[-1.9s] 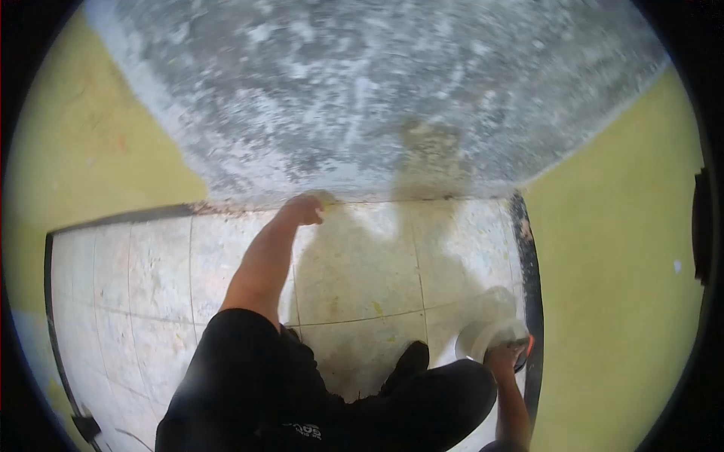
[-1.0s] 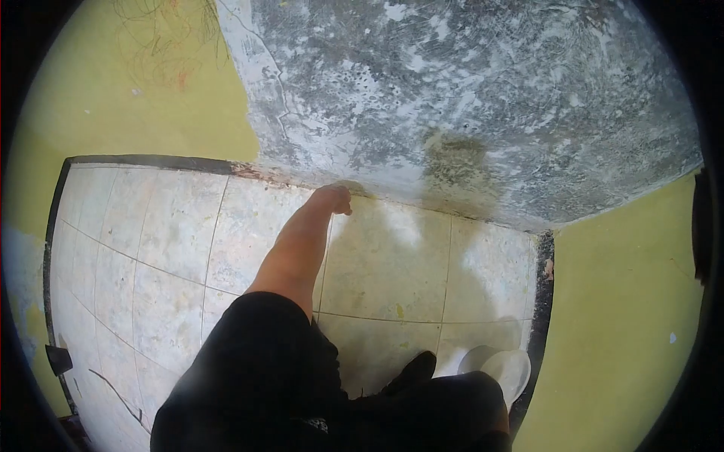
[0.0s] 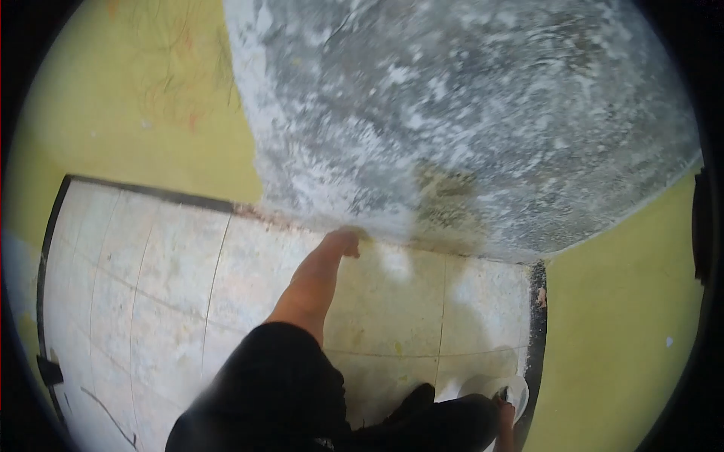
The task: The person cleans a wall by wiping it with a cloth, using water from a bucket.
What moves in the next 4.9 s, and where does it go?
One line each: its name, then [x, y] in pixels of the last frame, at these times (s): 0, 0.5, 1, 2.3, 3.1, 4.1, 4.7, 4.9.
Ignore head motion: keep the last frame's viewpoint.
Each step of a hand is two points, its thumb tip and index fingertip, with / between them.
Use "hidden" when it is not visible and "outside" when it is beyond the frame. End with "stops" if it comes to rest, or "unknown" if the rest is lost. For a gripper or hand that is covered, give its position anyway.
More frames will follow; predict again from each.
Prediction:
small dark scrubbing cloth: [502, 394] [503, 402] [532, 341] [373, 198] [423, 220] [441, 224] [387, 211] [428, 225]
left hand: [357, 260]/[355, 246] [350, 259]/[345, 251] [362, 247]/[363, 236] [299, 9]/outside [297, 24]/outside [361, 32]/outside outside outside
right hand: [492, 400]/[495, 404] [501, 404]/[501, 404] [532, 339]/[531, 333] [353, 186]/[383, 204] [419, 200]/[429, 220] [431, 209]/[439, 224] [371, 195]/[398, 216] [413, 208]/[422, 226]

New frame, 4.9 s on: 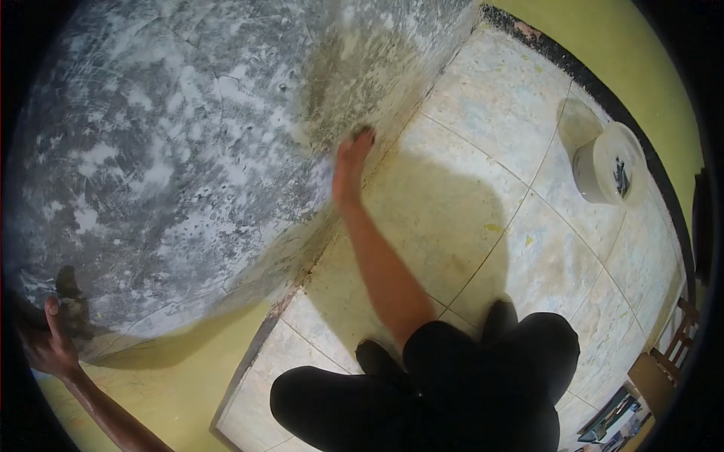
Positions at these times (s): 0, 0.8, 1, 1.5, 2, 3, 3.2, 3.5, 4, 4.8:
small dark scrubbing cloth: [361, 134] [365, 131] [318, 189] [358, 139] [354, 146] [335, 157] [329, 170] [330, 170] [330, 174] [345, 169]
right hand: [325, 153]/[360, 139] [326, 152]/[362, 137] [284, 224]/[325, 183] [322, 173]/[351, 143] [320, 171]/[354, 148] [308, 171]/[354, 144] [289, 197]/[338, 166] [294, 201]/[332, 173] [329, 189]/[332, 177] [330, 191]/[343, 174]

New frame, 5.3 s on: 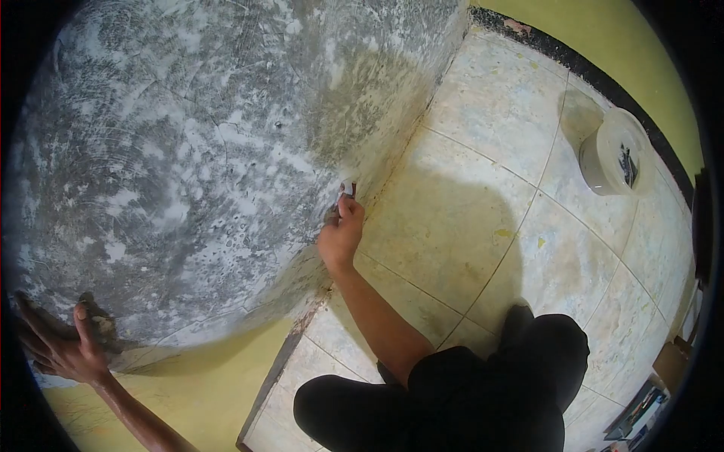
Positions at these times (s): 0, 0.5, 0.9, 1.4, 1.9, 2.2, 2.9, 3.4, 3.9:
small dark scrubbing cloth: [350, 192] [357, 186] [351, 192] [348, 183] [354, 171] [357, 164] [320, 221] [306, 243] [326, 203]
right hand: [333, 213]/[340, 195] [362, 198]/[359, 192] [342, 201]/[351, 189] [326, 187]/[361, 171] unknown

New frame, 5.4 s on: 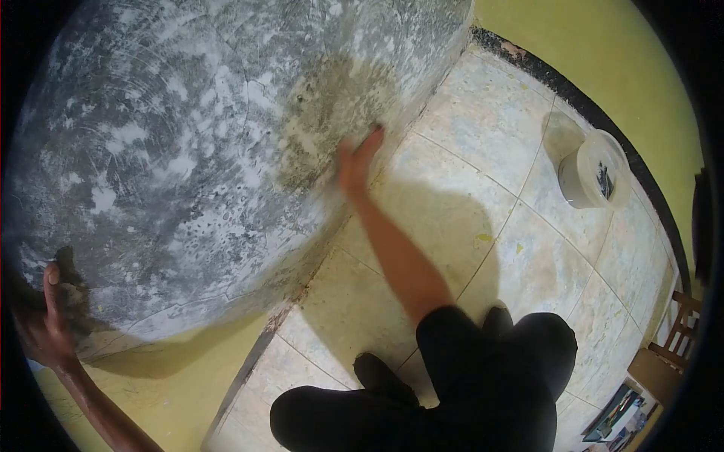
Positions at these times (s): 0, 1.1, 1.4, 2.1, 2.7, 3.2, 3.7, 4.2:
small dark scrubbing cloth: [373, 134] [389, 107] [303, 229] [296, 242] [297, 236] [321, 204] [314, 207] [336, 187]
right hand: [341, 137]/[380, 129] [367, 119]/[381, 115] [264, 259]/[302, 228] [262, 274]/[299, 240] [268, 279]/[298, 234] [285, 222]/[325, 196] [281, 235]/[319, 198] [310, 197]/[340, 184]

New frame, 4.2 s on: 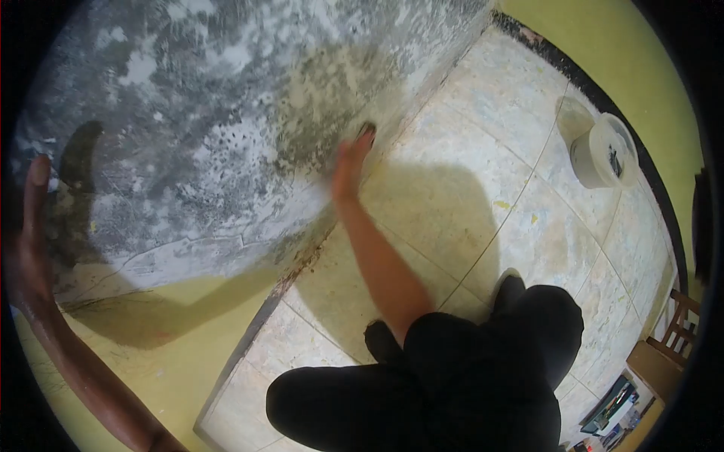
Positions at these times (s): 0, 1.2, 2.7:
small dark scrubbing cloth: [366, 133] [387, 111] [372, 198]
right hand: [341, 139]/[369, 133] [358, 116]/[389, 112] [384, 200]/[389, 189]

